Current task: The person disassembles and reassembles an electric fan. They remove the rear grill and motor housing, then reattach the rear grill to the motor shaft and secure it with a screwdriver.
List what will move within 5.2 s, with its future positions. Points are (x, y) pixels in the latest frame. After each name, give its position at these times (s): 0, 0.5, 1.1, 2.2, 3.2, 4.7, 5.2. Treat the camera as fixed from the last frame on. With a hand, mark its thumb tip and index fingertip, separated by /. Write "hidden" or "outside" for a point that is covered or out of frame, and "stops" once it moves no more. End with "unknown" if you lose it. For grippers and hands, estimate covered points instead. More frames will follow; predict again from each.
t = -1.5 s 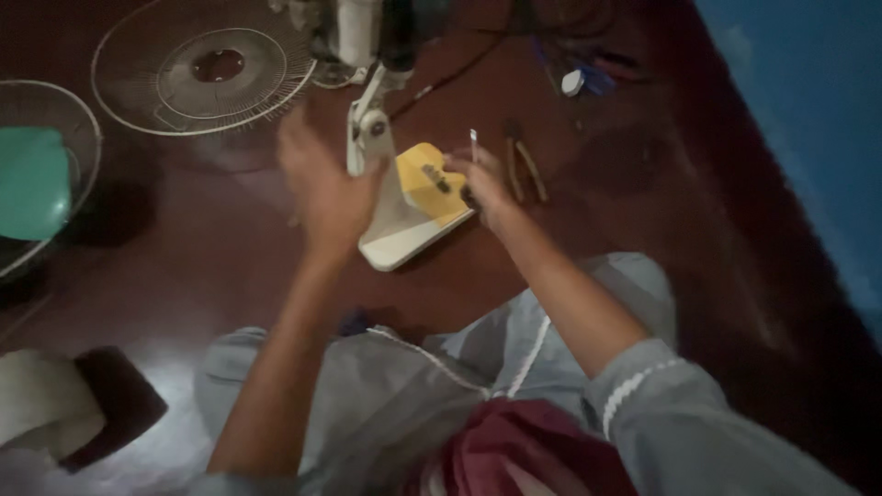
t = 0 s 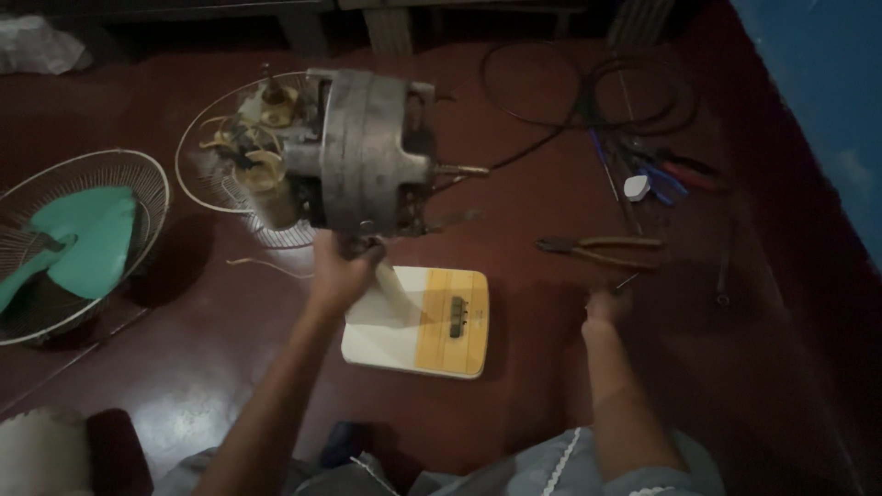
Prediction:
fan stand with exposed motor: (369, 251) (366, 248) (393, 247) (395, 254) (388, 239) (386, 229) (386, 229)
green-handled screwdriver: (617, 287) hidden hidden (609, 309) stops
left hand: (383, 248)/(376, 228) (371, 237)/(362, 229) (393, 214)/(398, 210) (390, 234)/(393, 199) (384, 205)/(391, 207) (267, 331)/(254, 315) (278, 340)/(252, 326)
right hand: (603, 281)/(603, 279) (604, 284)/(633, 283) (576, 284)/(623, 274) (444, 274)/(446, 274) (476, 329)/(487, 325) (449, 272)/(458, 261) (432, 292)/(465, 209)

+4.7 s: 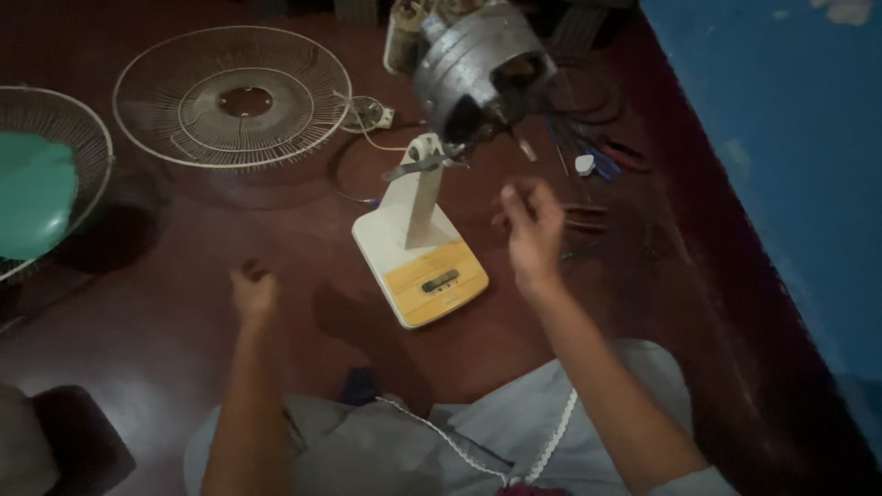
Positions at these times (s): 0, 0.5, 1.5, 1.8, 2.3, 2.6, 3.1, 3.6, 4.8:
rear wire grill with centre hole: (244, 102) (244, 102) (244, 102) (237, 110) (252, 141) (249, 175) (238, 197) stops
left hand: (267, 278)/(250, 265) (285, 284)/(254, 273) (243, 228)/(231, 227) (257, 213)/(245, 213) (244, 214)/(227, 210) (235, 224)/(212, 217) (254, 223)/(228, 223) (257, 216)/(237, 221) (326, 265)/(334, 242)
right hand: (504, 188)/(507, 182) (500, 199)/(538, 127) (300, 215)/(306, 179) (291, 158)/(299, 168) (309, 209)/(317, 202) (338, 238)/(342, 235) (320, 212)/(327, 189) (322, 233)/(322, 234) (400, 235)/(393, 211)

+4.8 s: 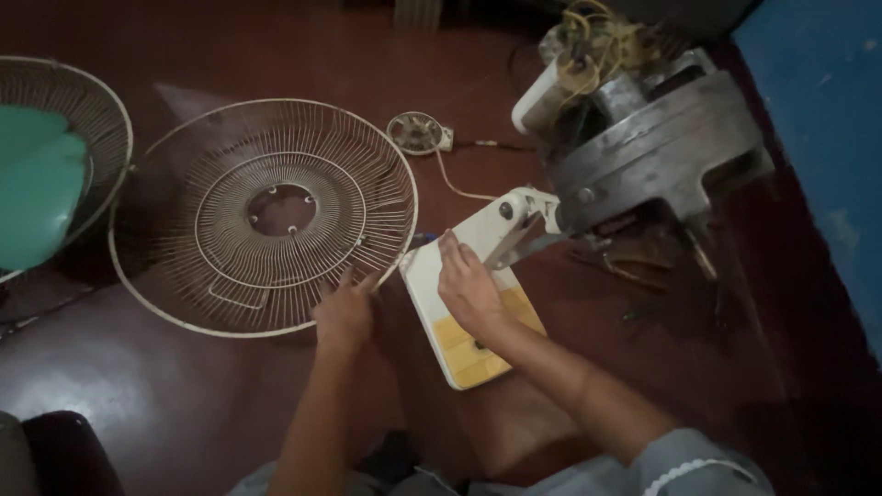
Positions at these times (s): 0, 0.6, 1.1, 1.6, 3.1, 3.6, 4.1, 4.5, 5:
fan stand with exposed motor: (513, 214) (574, 211) (577, 199) stops
rear wire grill with centre hole: (281, 211) (272, 189) stops
round vented motor front plate: (415, 134) (415, 134) (415, 134) (417, 131) (402, 158) (367, 249) (389, 290) (394, 319) (500, 325)
left hand: (366, 300)/(377, 274) (386, 276)/(389, 246) (383, 279)/(400, 251) (392, 277)/(409, 247) (423, 288)/(419, 281) (340, 279)/(326, 239) (371, 338)/(340, 281) (376, 338)/(345, 283) (474, 333)/(461, 307)
right hand: (458, 281)/(453, 252) (484, 262)/(479, 248) (425, 161)/(434, 159) (432, 156)/(433, 156) (442, 181)/(451, 174) (424, 261)/(427, 249) (454, 239)/(432, 235) (460, 257)/(455, 253) (586, 351)/(586, 351)

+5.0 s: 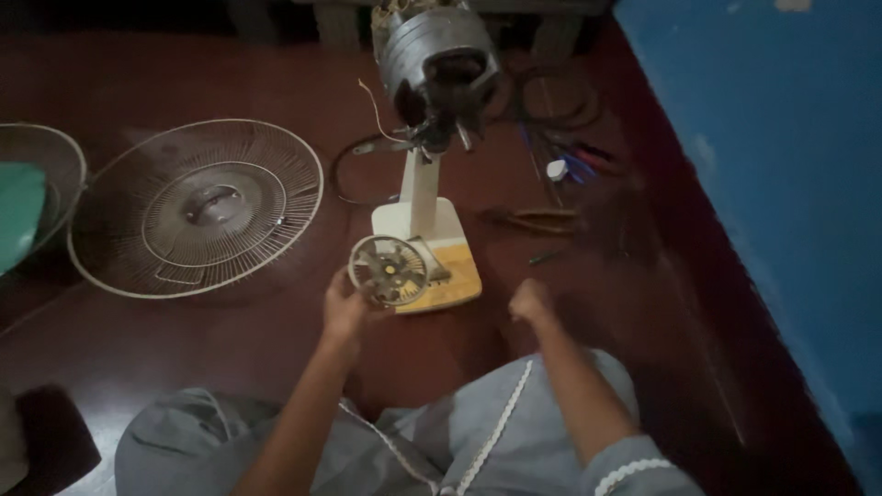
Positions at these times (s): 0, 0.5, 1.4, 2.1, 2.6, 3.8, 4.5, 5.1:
round vented motor front plate: (389, 270) (404, 267) (439, 212) (461, 172) (462, 121) (454, 112) (450, 107) (446, 102)
left hand: (372, 282)/(364, 266) (383, 284)/(379, 270) (380, 209)/(413, 210) (420, 198)/(407, 174) (414, 144)/(402, 124) (408, 118)/(400, 98) (406, 131)/(396, 112) (404, 108)/(329, 20)
right hand: (513, 301)/(514, 302) (512, 259)/(507, 261) (483, 240)/(473, 227) (489, 211)/(491, 195) (489, 162)/(496, 142) (469, 149)/(481, 126) (465, 141)/(480, 122) (513, 88)/(491, 59)

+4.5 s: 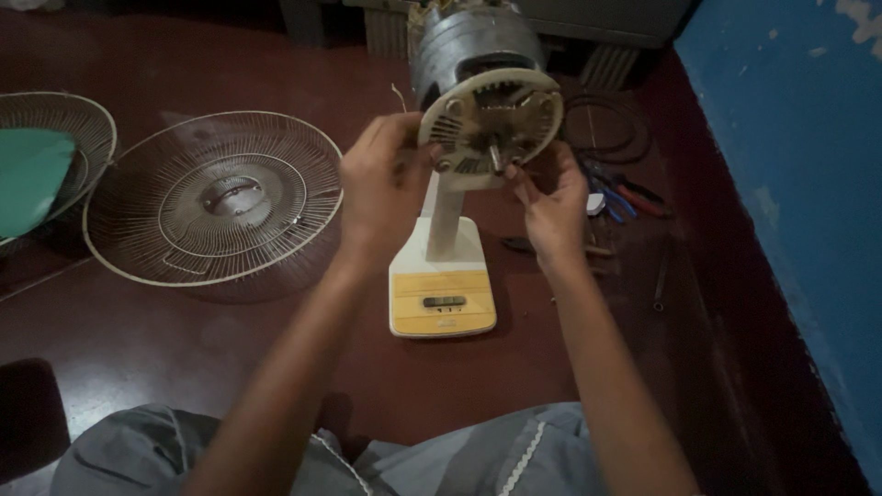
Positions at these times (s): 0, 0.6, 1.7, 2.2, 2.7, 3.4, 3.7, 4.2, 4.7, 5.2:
fan stand with exposed motor: (448, 196) (453, 178) (450, 172) (452, 174) (460, 178) (460, 194) stops
round vented motor front plate: (491, 123) (486, 118) (497, 116) (507, 113) (510, 115) (488, 123) (488, 123) (488, 123) (481, 124) (501, 128)
left hand: (437, 145)/(427, 122) (437, 119)/(368, 10) (458, 42)/outside (465, 51)/(440, 1) (464, 56)/(440, 9) (491, 282)/(492, 263) (462, 270)/(463, 253) (413, 214)/(408, 190) (418, 121)/(408, 101) (449, 124)/(450, 92)
right hand: (502, 163)/(521, 144) (567, 111)/(545, 74) (578, 49)/(540, 23) (530, 25)/(522, 9) (607, 65)/(582, 58) (546, 310)/(541, 294) (530, 313)/(528, 311) (527, 304)/(527, 303) (538, 272)/(542, 260) (486, 157)/(532, 124)

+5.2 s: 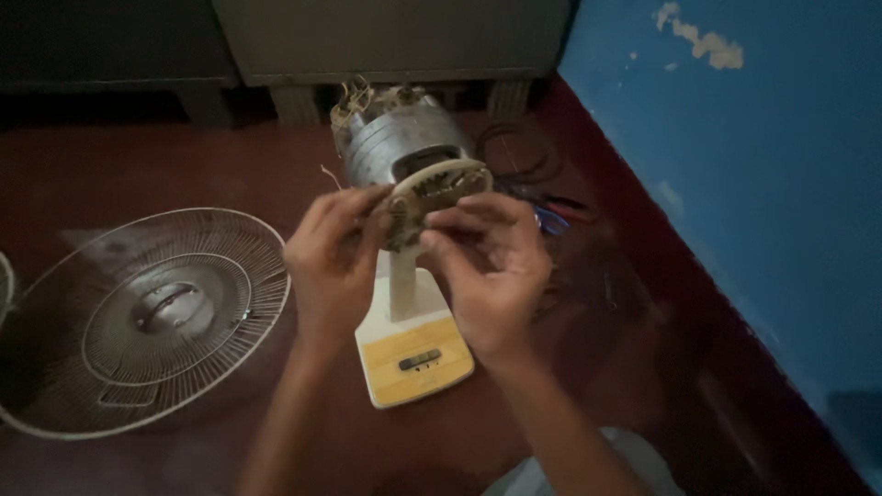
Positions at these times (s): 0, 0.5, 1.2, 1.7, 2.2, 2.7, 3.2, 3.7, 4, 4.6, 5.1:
green-handled screwdriver: (533, 321) (533, 321) (533, 321) (533, 321) (533, 321) (533, 321) (533, 321) (533, 321) (547, 316) (566, 227) (551, 261)
round vented motor front plate: (434, 201) (449, 208) (452, 204) (439, 202) (443, 203) (442, 203) (438, 199) (428, 192) (436, 200) (437, 192) (425, 194)
left hand: (386, 213)/(381, 185) (389, 233)/(383, 217) (398, 237)/(389, 234) (392, 234)/(377, 234) (394, 237)/(380, 231) (403, 236)/(383, 232) (401, 237)/(385, 238) (397, 235)/(378, 228) (401, 243)/(382, 233) (458, 195)/(400, 124) (464, 188)/(473, 138)
right hand: (429, 239)/(465, 202) (511, 209)/(540, 197) (488, 213)/(510, 202) (464, 218)/(482, 207) (468, 215)/(482, 200) (469, 219)/(479, 209) (467, 214)/(475, 204) (566, 325)/(567, 323) (515, 333)/(527, 324) (565, 252)/(573, 235) (527, 252)/(531, 237)

